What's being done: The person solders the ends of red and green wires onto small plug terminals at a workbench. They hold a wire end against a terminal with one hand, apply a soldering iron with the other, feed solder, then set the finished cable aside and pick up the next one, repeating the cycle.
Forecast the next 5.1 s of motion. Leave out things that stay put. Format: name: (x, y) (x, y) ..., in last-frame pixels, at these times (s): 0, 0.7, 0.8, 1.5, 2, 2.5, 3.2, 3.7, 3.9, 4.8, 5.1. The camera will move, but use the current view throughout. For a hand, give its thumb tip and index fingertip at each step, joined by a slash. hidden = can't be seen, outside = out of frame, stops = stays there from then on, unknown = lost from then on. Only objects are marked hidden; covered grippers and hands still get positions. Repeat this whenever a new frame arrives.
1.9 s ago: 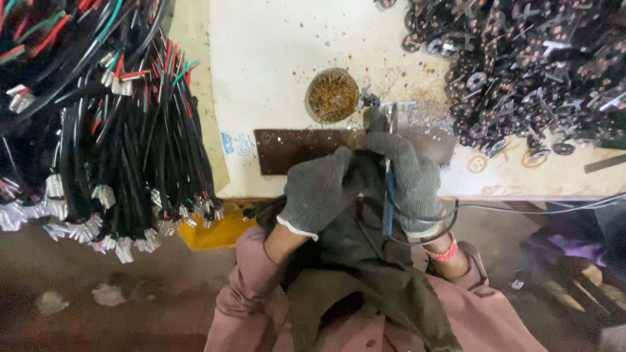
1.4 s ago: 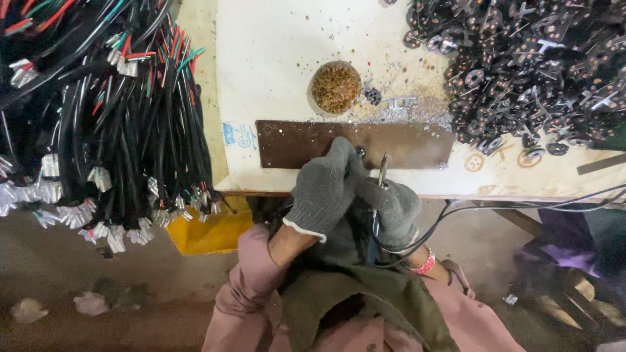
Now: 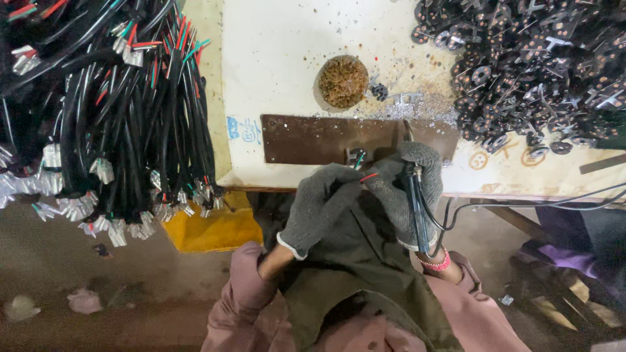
soldering iron with blue handle: (415, 191) (412, 192) (414, 194) (412, 188) (416, 200) (409, 191) (426, 179) (394, 182) (398, 185) (396, 178) (415, 184)
black cable with red and green wires and attached round terminal: (337, 181) (336, 175) (337, 177) (341, 175) (336, 181) (339, 178) (306, 115) (333, 183) (334, 168) stops
left hand: (356, 190)/(354, 178) (351, 180)/(348, 170) (352, 183)/(348, 171) (354, 177)/(353, 172) (355, 190)/(353, 182) (355, 181)/(357, 174) (333, 111)/(326, 100) (354, 187)/(353, 178) (348, 168)/(349, 156) (356, 159)/(353, 149) (356, 158)/(353, 151)
right hand: (369, 179)/(403, 153) (375, 179)/(399, 155) (373, 183)/(393, 159) (373, 177)/(399, 155) (375, 189)/(381, 173) (375, 173)/(399, 161) (394, 159)/(415, 149) (369, 173)/(377, 153) (367, 166)/(378, 152) (367, 165)/(378, 143) (379, 180)/(394, 155)

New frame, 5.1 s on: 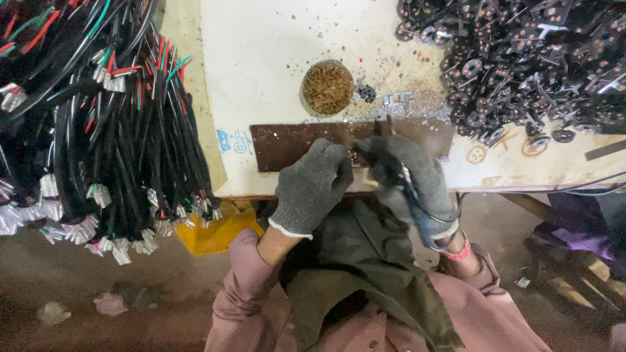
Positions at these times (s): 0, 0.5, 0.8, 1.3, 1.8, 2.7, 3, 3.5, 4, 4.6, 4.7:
soldering iron with blue handle: (409, 186) (398, 212) (398, 211) (398, 209) (397, 206) (401, 204) (402, 204) (442, 216) (420, 180) (375, 183) (383, 182)
black cable with red and green wires and attached round terminal: (326, 173) (325, 171) (325, 172) (327, 173) (326, 171) (326, 169) (327, 169) (293, 172) (296, 171) stops
left hand: (348, 163)/(345, 156) (348, 165)/(345, 156) (348, 165)/(345, 158) (349, 162)/(344, 161) (349, 164)/(345, 160) (348, 162)/(344, 160) (347, 164)/(344, 160) (315, 158)/(311, 158) stops
right hand: (373, 183)/(386, 158) (381, 206)/(378, 187) (378, 207)/(377, 189) (376, 197)/(378, 186) (373, 196)/(381, 182) (378, 202)/(381, 182) (376, 196)/(380, 181) (421, 187)/(419, 180) (403, 152)/(401, 141) (378, 155)/(370, 141) (383, 166)/(365, 149)

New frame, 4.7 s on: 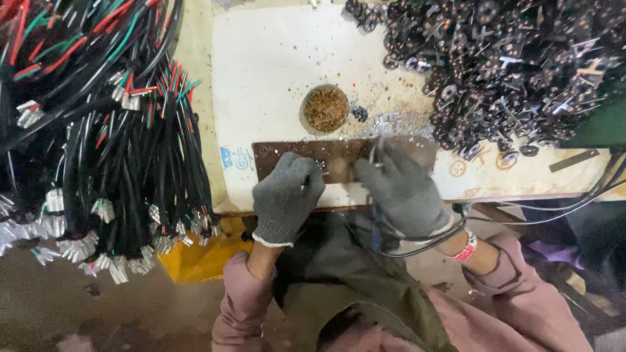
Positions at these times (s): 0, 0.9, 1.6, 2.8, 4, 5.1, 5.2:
soldering iron with blue handle: (377, 194) (385, 200) (407, 200) hidden (403, 181) (390, 231) (411, 224)
black cable with red and green wires and attached round terminal: (298, 184) (321, 198) (315, 190) hidden hidden hidden hidden
black cable with red and green wires: hidden hidden hidden hidden (179, 128) (326, 218) (321, 218)
left hand: (314, 168)/(313, 169) (348, 200)/(348, 178) (335, 184)/(335, 168) (461, 178)/(469, 129) (196, 172)/(213, 150) (345, 221)/(342, 211) (342, 209)/(338, 208)
right hand: (376, 179)/(360, 164) (357, 184)/(373, 166) (390, 187)/(386, 179) (388, 164)/(409, 150) (385, 158)/(393, 146) (366, 201)/(378, 195) (376, 202)/(392, 194)

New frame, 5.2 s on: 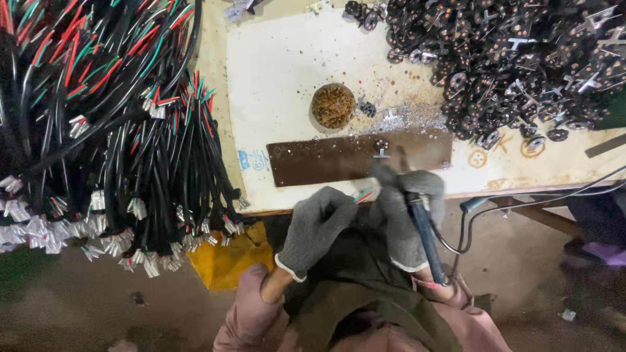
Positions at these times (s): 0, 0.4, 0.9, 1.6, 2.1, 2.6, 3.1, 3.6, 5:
soldering iron with blue handle: (420, 217) (403, 210) (407, 213) (411, 214) (412, 204) (425, 185) (415, 178) (405, 180) (405, 210)
black cable with red and green wires: (331, 215) (326, 211) (324, 211) (330, 211) (333, 207) (304, 174) (308, 180) (301, 163) (317, 188)
round black plug terminal with metal T-piece: (381, 149) (381, 149) (381, 149) (381, 149) (381, 149) (381, 149) (377, 154) (366, 155) (357, 164)
left hand: (350, 206)/(347, 206) (344, 206)/(342, 200) (342, 207)/(341, 199) (351, 206)/(353, 200) (355, 202)/(353, 200) (328, 156)/(320, 155) (329, 162)/(318, 157) (333, 134)/(322, 126) (355, 171)/(352, 161)
right hand: (383, 197)/(399, 187) (361, 202)/(383, 179) (359, 203)/(387, 180) (380, 205)/(387, 191) (368, 197)/(393, 174) (385, 164)/(412, 149) (386, 161)/(403, 146) (369, 165)/(389, 149) (387, 197)/(383, 183)

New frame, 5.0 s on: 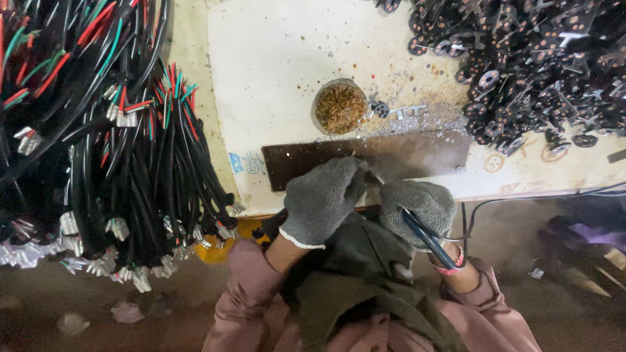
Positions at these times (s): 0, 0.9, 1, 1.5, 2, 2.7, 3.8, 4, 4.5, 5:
soldering iron with blue handle: (410, 219) (410, 219) (409, 220) (407, 216) (407, 217) (459, 227) (372, 222) (375, 228) (409, 214) (409, 215)
round black plug terminal with metal T-piece: (361, 166) (362, 166) (362, 167) (361, 164) (360, 163) (350, 172) (357, 168) (355, 169) (353, 165) (328, 162)
left hand: (359, 178)/(357, 167) (359, 178)/(357, 166) (359, 177)/(355, 168) (360, 180)/(355, 168) (358, 176)/(356, 166) (349, 186)/(342, 181) (356, 180)/(345, 175) (355, 180)/(346, 178) (355, 184)/(342, 175) (344, 205)/(341, 197)
right hand: (391, 202)/(389, 189) (386, 200)/(386, 193) (388, 198)/(387, 192) (383, 203)/(385, 191) (383, 203)/(386, 192) (431, 208)/(434, 194) (358, 217)/(356, 208) (360, 217)/(359, 207) (372, 198)/(372, 190) (369, 206)/(367, 196)

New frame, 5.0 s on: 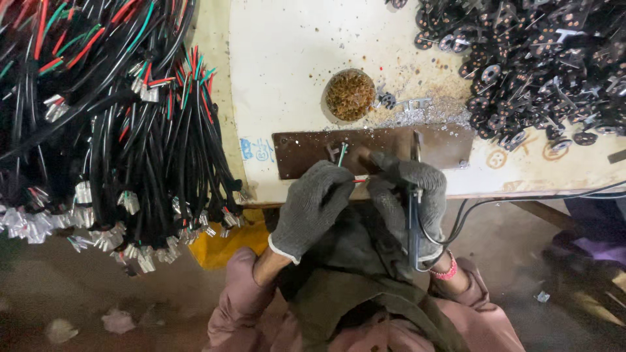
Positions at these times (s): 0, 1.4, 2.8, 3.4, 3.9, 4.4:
soldering iron with blue handle: (414, 203) (415, 192) (401, 191) (401, 187) (402, 186) (412, 212)
black cable with red and green wires: (323, 189) (334, 183) (328, 179) (331, 176) (329, 174) (328, 171)
round black plug terminal with metal T-piece: (335, 151) (346, 153) (361, 156) stops
left hand: (350, 190)/(347, 182) (355, 179)/(358, 177) (354, 165)/(353, 156) (358, 165)/(356, 155) (359, 168)/(355, 156) (357, 163)/(351, 156)
right hand: (375, 194)/(373, 185) (377, 175)/(403, 151) (376, 173)/(380, 155) (372, 173)/(378, 156) (377, 169)/(383, 156) (392, 194)/(389, 180)

